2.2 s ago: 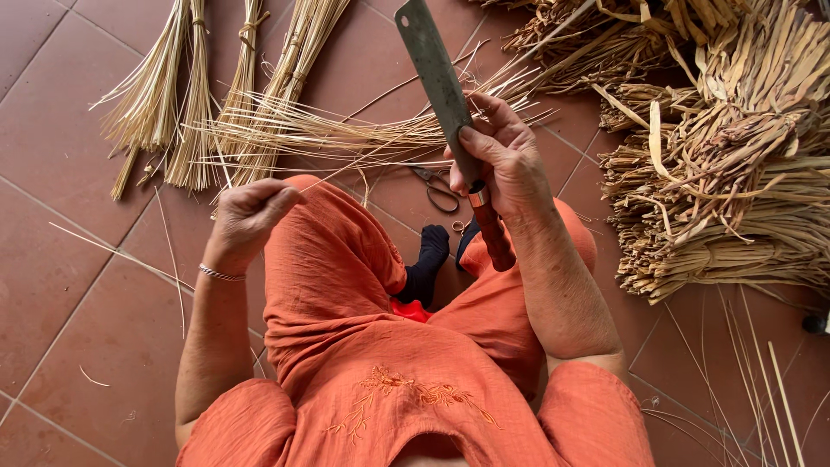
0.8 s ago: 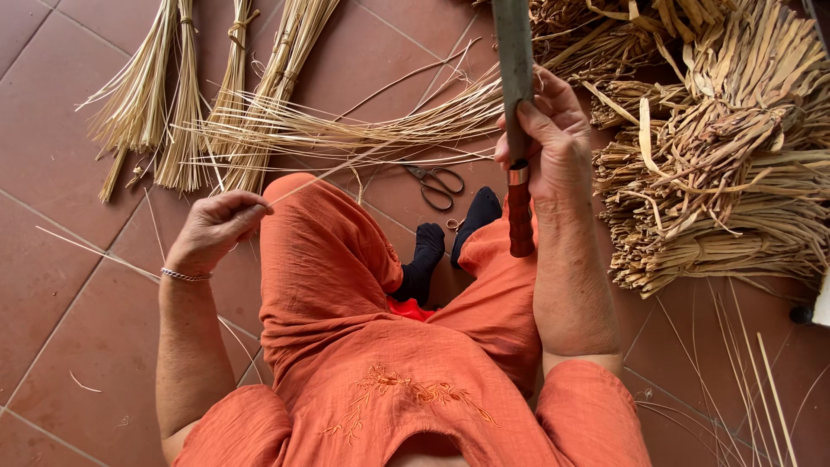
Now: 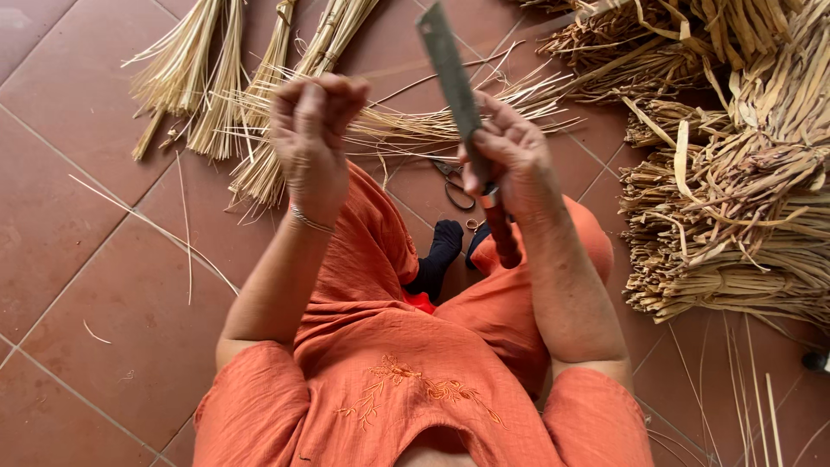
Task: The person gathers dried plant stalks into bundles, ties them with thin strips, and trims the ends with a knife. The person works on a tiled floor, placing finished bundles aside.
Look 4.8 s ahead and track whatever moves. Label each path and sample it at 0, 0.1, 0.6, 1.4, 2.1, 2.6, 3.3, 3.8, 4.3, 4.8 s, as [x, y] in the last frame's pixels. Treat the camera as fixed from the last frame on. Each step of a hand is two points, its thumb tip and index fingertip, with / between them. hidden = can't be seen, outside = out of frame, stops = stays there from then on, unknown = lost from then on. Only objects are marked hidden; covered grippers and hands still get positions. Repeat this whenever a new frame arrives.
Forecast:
cleaver with red-brown wooden handle: [469, 132] [455, 137] [451, 140] [510, 115] [574, 114] [658, 135] [664, 178] [678, 228] [658, 186] [587, 141]
thin pale plant strip: [473, 49] [485, 80] [505, 96] [480, 94] [248, 151] [192, 227] hidden hidden hidden hidden
long pale plant strip: hidden hidden hidden hidden hidden hidden hidden hidden [366, 144] [424, 53]
left hand: [313, 86]/[317, 85] [350, 106]/[352, 103] [400, 133]/[391, 118] [306, 161]/[311, 154] [183, 198]/[187, 195] [179, 257]/[181, 254] [262, 205]/[263, 204] [350, 171]/[350, 166] [339, 146]/[337, 144] [374, 72]/[379, 68]
right hand: [481, 131]/[471, 91] [465, 134]/[455, 92] [458, 134]/[447, 99] [518, 116]/[516, 78] [587, 81]/[597, 54] [668, 105]/[664, 114] [681, 138]/[675, 144] [704, 189]/[697, 177] [672, 167]/[676, 153] [605, 127]/[598, 102]

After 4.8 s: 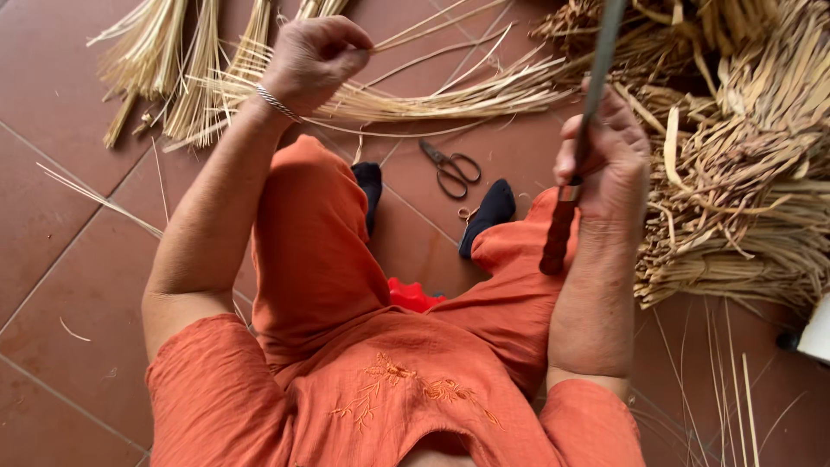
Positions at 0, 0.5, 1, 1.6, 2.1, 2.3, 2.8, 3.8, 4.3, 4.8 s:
cleaver with red-brown wooden handle: [584, 130] [547, 99] [484, 71] [567, 74] [551, 71] [536, 72] [510, 94] [500, 102] [529, 74] [551, 74]
long pale plant strip: [415, 35] [436, 30] outside [602, 17] [611, 27] [599, 24] [562, 5] outside [605, 23] [571, 43]
left hand: [363, 55]/[368, 51] [343, 60]/[350, 58] [442, 60]/[446, 51] [424, 91]/[429, 93] [405, 94]/[418, 102] [413, 98]/[425, 100] [410, 82]/[417, 91] [397, 56]/[406, 59] [405, 109]/[411, 113] [369, 102]/[377, 101]
right hand: [602, 115]/[595, 89] [553, 83]/[548, 57] [493, 67]/[486, 26] [569, 70]/[568, 35] [553, 67]/[550, 36] [536, 76]/[532, 45] [516, 100]/[516, 54] [511, 114]/[518, 67] [534, 79]/[541, 40] [561, 74]/[570, 40]

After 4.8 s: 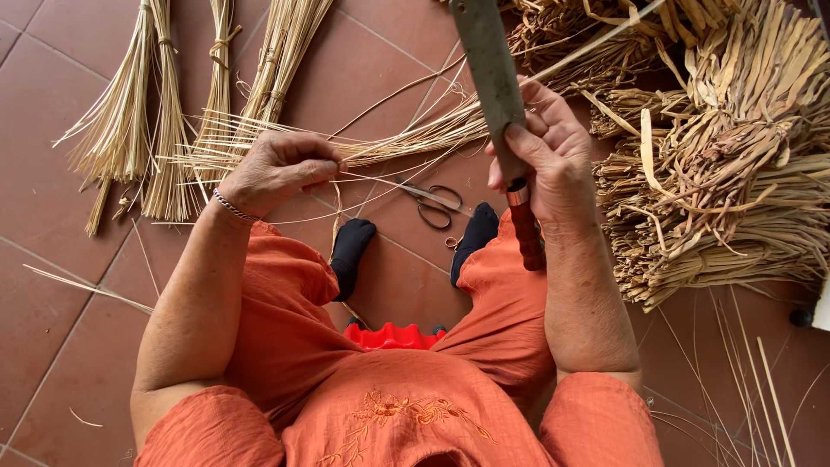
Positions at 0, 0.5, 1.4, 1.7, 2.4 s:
cleaver with red-brown wooden handle: [503, 123] [479, 133] [456, 140] [501, 128] [478, 127]
long pale plant strip: [519, 90] [568, 97] [532, 80] [560, 82] [559, 81]
left hand: [331, 169]/[340, 165] [356, 187]/[369, 157] [412, 159]/[413, 149] [377, 165]/[380, 157] [361, 155]/[368, 138]
right hand: [513, 124]/[516, 88] [487, 137]/[482, 105] [466, 143]/[465, 121] [506, 127]/[509, 107] [483, 127]/[489, 109]

